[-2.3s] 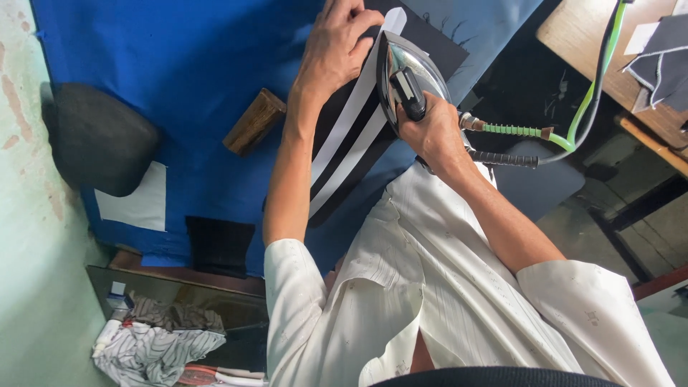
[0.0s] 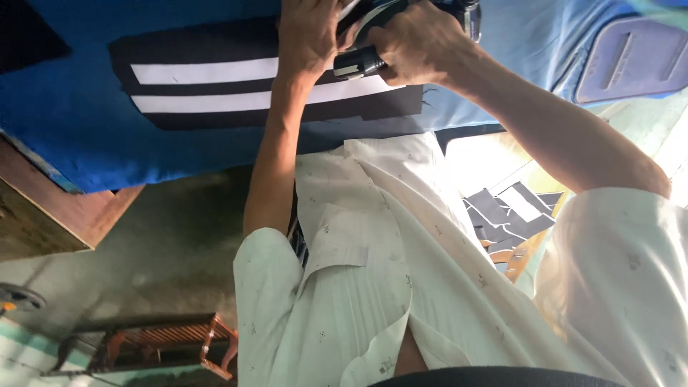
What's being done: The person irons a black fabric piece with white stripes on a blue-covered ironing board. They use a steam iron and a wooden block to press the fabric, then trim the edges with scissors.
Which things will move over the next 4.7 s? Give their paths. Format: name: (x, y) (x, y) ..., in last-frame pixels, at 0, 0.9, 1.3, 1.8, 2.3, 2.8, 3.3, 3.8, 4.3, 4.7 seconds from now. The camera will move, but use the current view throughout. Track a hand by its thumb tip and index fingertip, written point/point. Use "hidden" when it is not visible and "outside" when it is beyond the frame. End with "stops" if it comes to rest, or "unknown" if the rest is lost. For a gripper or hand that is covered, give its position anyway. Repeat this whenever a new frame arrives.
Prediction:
steam iron: (392, 27) (400, 147) (400, 147) hidden hidden hidden hidden hidden hidden hidden
tailor's scissors: hidden hidden hidden hidden outside (46, 125) (73, 119) (77, 119) stops
right hand: (381, 57)/(385, 46) (432, 169)/(448, 145) (319, 212)/(324, 202) (212, 196)/(218, 188) (177, 181)/(179, 173) (155, 160)/(160, 156) (163, 139)/(155, 126) (154, 129)/(154, 127) stops

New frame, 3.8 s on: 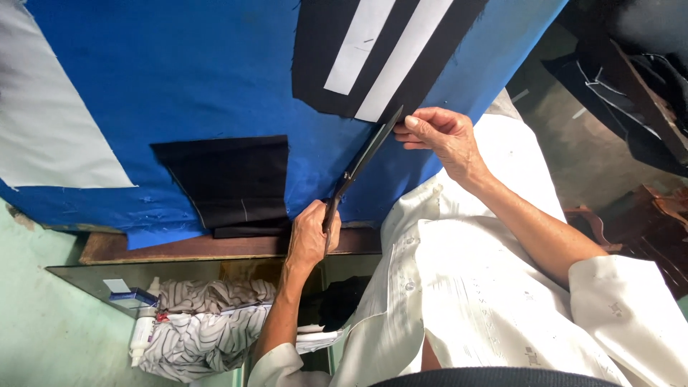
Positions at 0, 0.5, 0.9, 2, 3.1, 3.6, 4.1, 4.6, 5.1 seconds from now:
tailor's scissors: (350, 175) (351, 173) (352, 173) (364, 159) (391, 128) (402, 112) (405, 105) (426, 78) (446, 50)
narrow black fabric strip: hidden hidden hidden (402, 126) (417, 117) (480, 33) (485, 15) (494, 7) (496, 3)
left hand: (336, 212)/(331, 226) (337, 210)/(332, 223) (337, 209)/(333, 223) (349, 196)/(344, 215) (377, 170)/(372, 192) (389, 153)/(385, 175) (393, 148)/(388, 171) (412, 125)/(409, 149) (431, 102)/(428, 125)
right hand: (408, 119)/(405, 117) (406, 118)/(403, 118) (406, 118)/(401, 118) (405, 121)/(399, 119) (415, 111)/(411, 118) (487, 17)/(480, 17) stops

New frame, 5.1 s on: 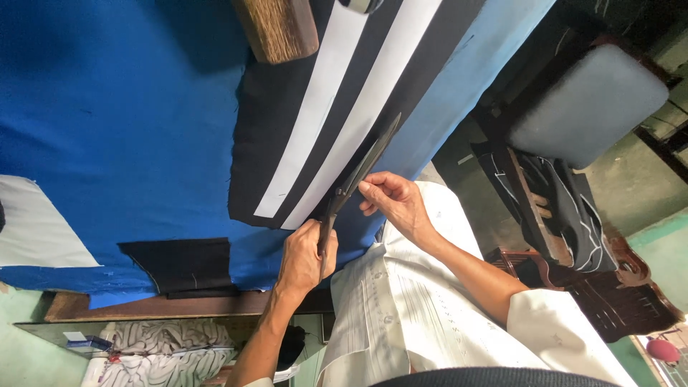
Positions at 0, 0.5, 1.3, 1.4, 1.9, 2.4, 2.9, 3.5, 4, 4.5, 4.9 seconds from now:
tailor's scissors: (344, 191) (349, 185) (361, 173) (366, 164) (373, 154) (387, 134) (404, 105) (420, 82) (419, 82) (430, 59) (438, 47)
narrow black fabric strip: (364, 181) (388, 154) (417, 110) (418, 111) (418, 111) (417, 116) (416, 119) (414, 129) (412, 132) stops
left hand: (330, 228)/(329, 243) (338, 221)/(335, 239) (349, 208)/(347, 226) (355, 201)/(352, 220) (363, 188)/(359, 210) (376, 172)/(370, 200) (395, 142)/(384, 170) (412, 116)/(400, 148) (411, 119)/(402, 146) (426, 99)/(415, 129) (440, 83)/(424, 121)
right hand: (361, 186)/(359, 183) (401, 153)/(401, 139) (421, 106)/(417, 105) (422, 106)/(417, 104) (421, 107)/(417, 107) (422, 108)/(417, 110) (422, 109)/(417, 109) (420, 109)/(416, 111) (420, 108)/(415, 109) stops

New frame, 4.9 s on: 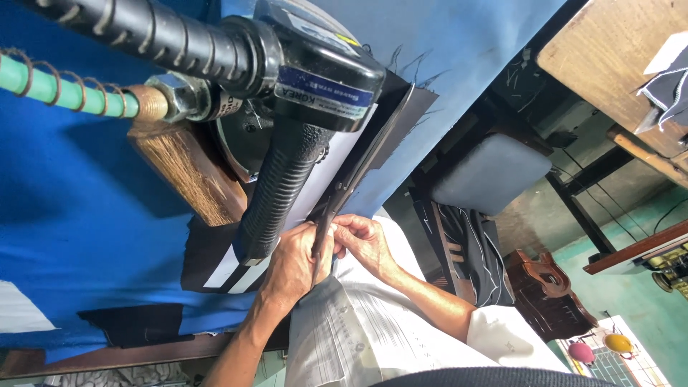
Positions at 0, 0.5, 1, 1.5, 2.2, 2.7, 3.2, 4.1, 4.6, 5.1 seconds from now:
steam iron: (285, 140) (285, 140) hidden hidden (285, 83) (277, 93) (301, 47) outside hidden hidden
wooden block: (188, 170) (188, 170) hidden hidden (196, 172) (184, 181) (184, 177) (226, 193) outside outside
tailor's scissors: (343, 188) (276, 285) (230, 295) (201, 301) (173, 331) stops
narrow black fabric strip: (337, 224) (416, 185) (148, 304) (165, 288) stops
left hand: (337, 227)/(328, 249) (274, 302)/(277, 315) (225, 320)/(229, 323) (237, 309)/(232, 314) (235, 186)/(166, 206) (203, 188)/(134, 199) (212, 178)/(136, 200) (231, 199)/(199, 192) (237, 257)/(196, 249) (262, 258)/(237, 248)
right hand: (331, 227)/(327, 225) (419, 234)/(418, 235) outside (342, 124)/(394, 83) (291, 179)/(287, 142) (276, 165)/(276, 171) (278, 154)/(283, 108) unknown

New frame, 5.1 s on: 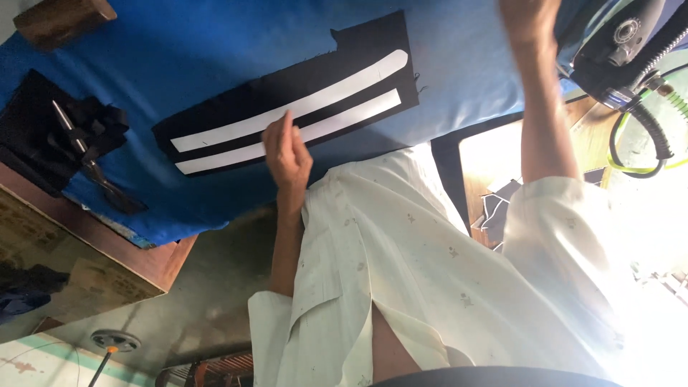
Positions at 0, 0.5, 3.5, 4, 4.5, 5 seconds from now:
steam iron: (629, 48) (629, 48) hidden hidden (634, 67) (479, 88)
left hand: (295, 131)/(291, 114) (380, 82)/(382, 86) (397, 95)/(403, 74) (392, 88)/(405, 74) (393, 91)/(404, 73) (387, 91)/(399, 77)

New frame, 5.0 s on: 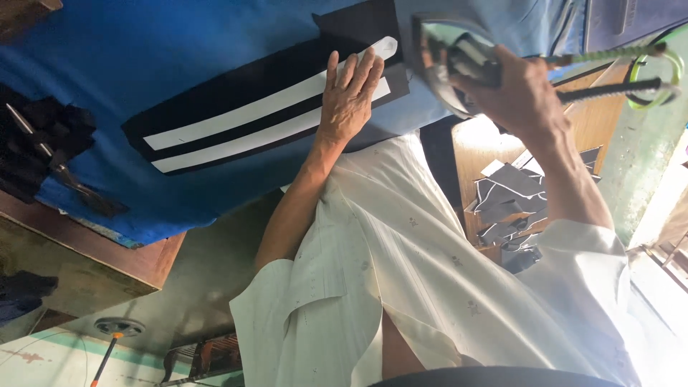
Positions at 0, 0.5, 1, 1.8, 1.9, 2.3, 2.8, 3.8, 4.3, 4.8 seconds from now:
steam iron: (468, 67) (439, 64) (439, 53) (445, 50) (444, 49) (444, 48) (409, 21) (358, 67) (364, 45) (362, 44)
left hand: (370, 73)/(381, 58) (367, 83)/(378, 62) (347, 79)/(357, 53) (341, 75)/(359, 60) (341, 76)/(359, 60) (345, 79)/(360, 62) (341, 80)/(354, 61) (240, 108)/(222, 97) unknown
right hand: (455, 81)/(479, 67) (423, 84)/(439, 72) (444, 76)/(447, 65) (449, 77)/(450, 64) (448, 75)/(452, 67) (453, 72)/(466, 74) (379, 21)/(396, 17) (374, 98)/(354, 80) (370, 73)/(373, 63) (379, 71)/(360, 59)

